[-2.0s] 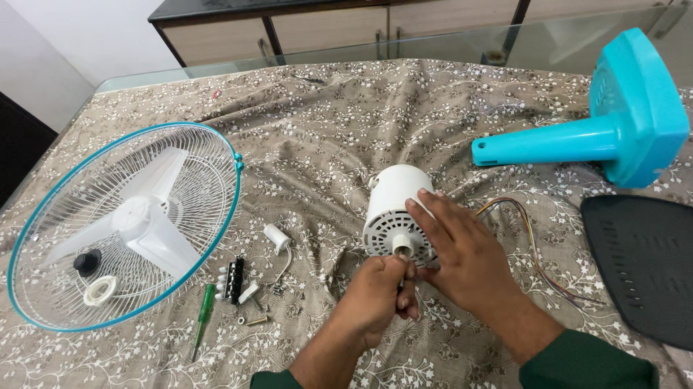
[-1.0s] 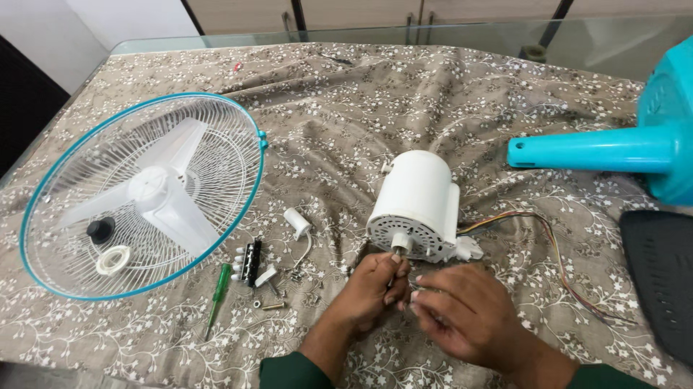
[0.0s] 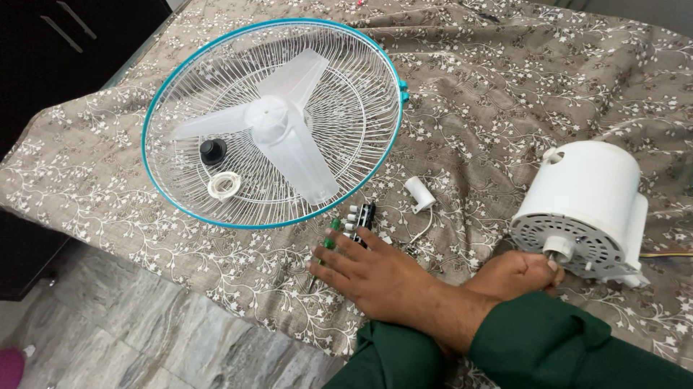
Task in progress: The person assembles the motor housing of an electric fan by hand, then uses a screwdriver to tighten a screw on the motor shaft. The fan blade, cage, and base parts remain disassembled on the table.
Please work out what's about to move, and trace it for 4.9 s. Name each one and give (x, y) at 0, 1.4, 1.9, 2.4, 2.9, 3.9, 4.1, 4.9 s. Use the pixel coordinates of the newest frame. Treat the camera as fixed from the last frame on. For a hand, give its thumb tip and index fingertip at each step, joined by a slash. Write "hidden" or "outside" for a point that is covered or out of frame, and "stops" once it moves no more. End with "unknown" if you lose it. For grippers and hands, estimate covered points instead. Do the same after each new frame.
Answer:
white fan motor housing with wires: (581, 210) (599, 225) (639, 247) (643, 248) (631, 245) stops
green screwdriver: (328, 244) (509, 312) (655, 367) (668, 358) (665, 352) (679, 346) (685, 349) (672, 331)
left hand: (554, 268)/(556, 288) (570, 280)/(563, 291) (621, 305)/(635, 332) (639, 321)/(651, 347) (632, 320)/(641, 347) (640, 325)/(649, 351) stops
right hand: (348, 285)/(310, 261) (536, 334)/(547, 323) outside/(683, 350) outside outside outside outside outside

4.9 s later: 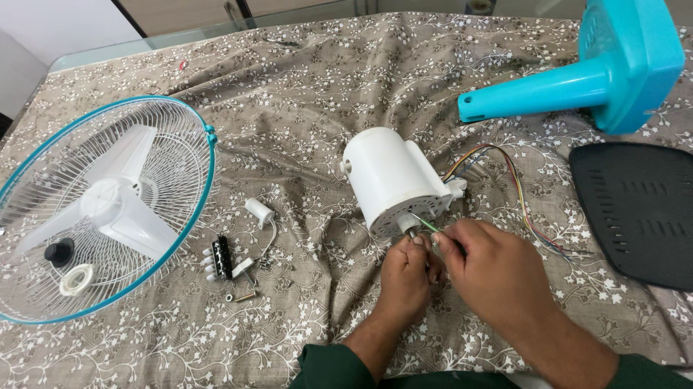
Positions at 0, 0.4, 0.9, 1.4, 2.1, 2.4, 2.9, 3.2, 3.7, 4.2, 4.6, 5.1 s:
right hand: (439, 241)/(453, 241) (440, 240)/(442, 231) (440, 246)/(442, 231) (436, 242)/(439, 229) (438, 241)/(440, 231) (431, 244)/(440, 224) (434, 242)/(443, 223) (436, 237)/(444, 234) (435, 238)/(444, 232) (436, 239)/(445, 231) (430, 237)/(439, 232) (432, 235)/(435, 235)

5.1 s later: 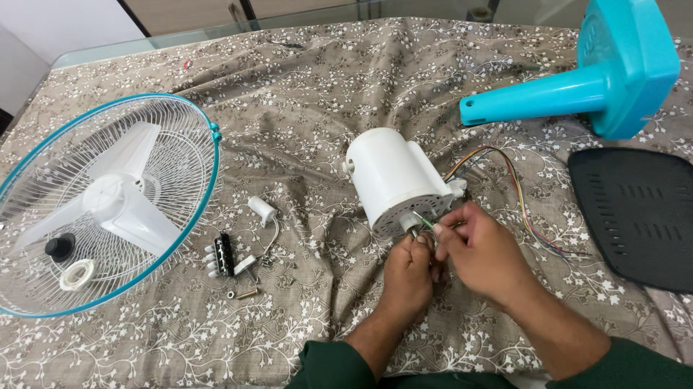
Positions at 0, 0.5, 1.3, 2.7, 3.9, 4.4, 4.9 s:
green screwdriver: (431, 225) (432, 222) (441, 224) (451, 238) (455, 233) stops
right hand: (437, 233)/(440, 233) (442, 232)/(449, 224) (444, 233)/(452, 214) (449, 226)/(448, 227) (449, 236)/(454, 223) stops

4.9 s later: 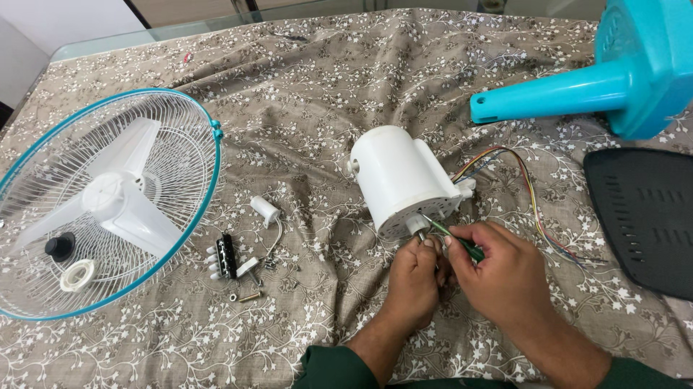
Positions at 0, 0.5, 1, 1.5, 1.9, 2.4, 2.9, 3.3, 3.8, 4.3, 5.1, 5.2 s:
green screwdriver: (457, 239) (440, 226) (449, 232) (449, 246) (441, 230) (459, 251) (456, 242) (440, 234) (462, 250) (445, 232) (473, 245) (473, 246)
right hand: (451, 242)/(457, 232) (450, 234)/(450, 238) (439, 236)/(446, 232) (448, 231)/(442, 244) (443, 238)/(444, 239) (449, 228)/(445, 232) (457, 247)/(452, 219) (447, 249)/(447, 234) (456, 233)/(450, 230) (446, 240)/(451, 230) (467, 241)/(466, 248) (470, 249)/(468, 253)

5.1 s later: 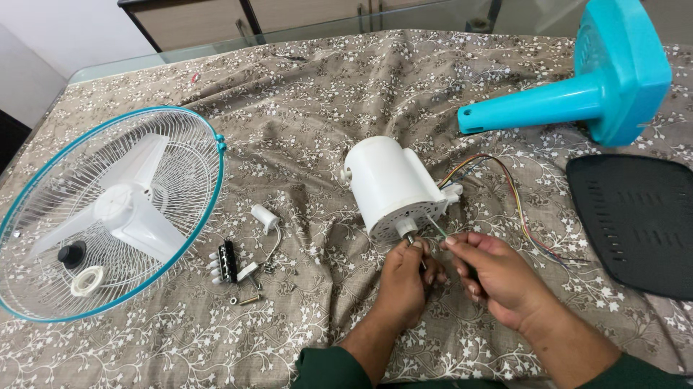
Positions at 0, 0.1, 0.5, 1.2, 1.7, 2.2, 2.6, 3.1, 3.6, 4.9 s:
green screwdriver: (450, 241) (451, 243) (437, 259) (342, 334) (181, 294) (195, 298) stops
left hand: (417, 241)/(428, 253) (417, 240)/(428, 251) (420, 257)/(425, 263) (313, 349)/(317, 339) (163, 325)/(159, 318) (178, 323)/(165, 318) (243, 286)/(234, 273) (257, 271)/(250, 267) (258, 271)/(250, 270) (264, 267)/(258, 264)
right hand: (453, 243)/(452, 250) (456, 250)/(455, 255) (436, 273)/(437, 278) (327, 354)/(335, 325) (289, 283)/(287, 263) (289, 281)/(283, 263) (288, 279)/(288, 268) (288, 279)/(292, 272) (292, 278)/(295, 273) (295, 269)/(290, 258)

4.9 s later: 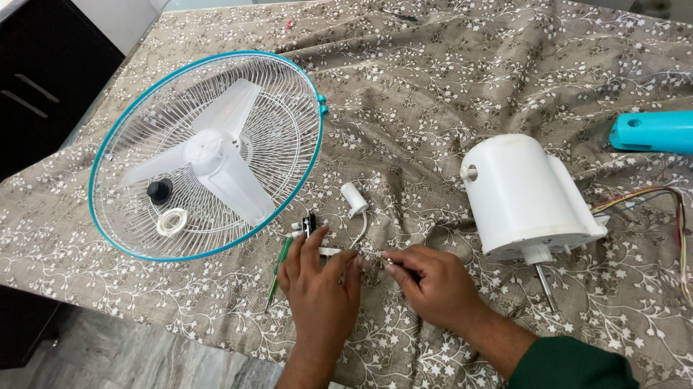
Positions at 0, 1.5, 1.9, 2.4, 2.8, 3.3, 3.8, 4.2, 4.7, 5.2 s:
white fan motor housing with wires: (526, 198) (526, 198) (526, 198) (526, 198) (526, 198) (526, 198) (519, 197) (532, 191) (552, 236) (546, 256)
small metal screw: (386, 260) (389, 257) (390, 260) (390, 260) (397, 269) hidden hidden hidden hidden hidden
left hand: (361, 260)/(353, 255) (362, 256)/(354, 254) (359, 276)/(353, 267) (375, 285)/(372, 274) (378, 288)/(370, 278) (498, 308)/(517, 288) (557, 283)/(566, 280) (572, 195)/(576, 199) (598, 217)/(589, 222) (588, 247)/(577, 247)
right hand: (392, 271)/(386, 255) (400, 263)/(390, 254) (400, 266)/(391, 257) (399, 267)/(390, 257) (405, 277)/(395, 265) (541, 368)/(539, 371) (620, 328)/(615, 352) (591, 323)/(605, 344) (606, 310)/(583, 313) outside

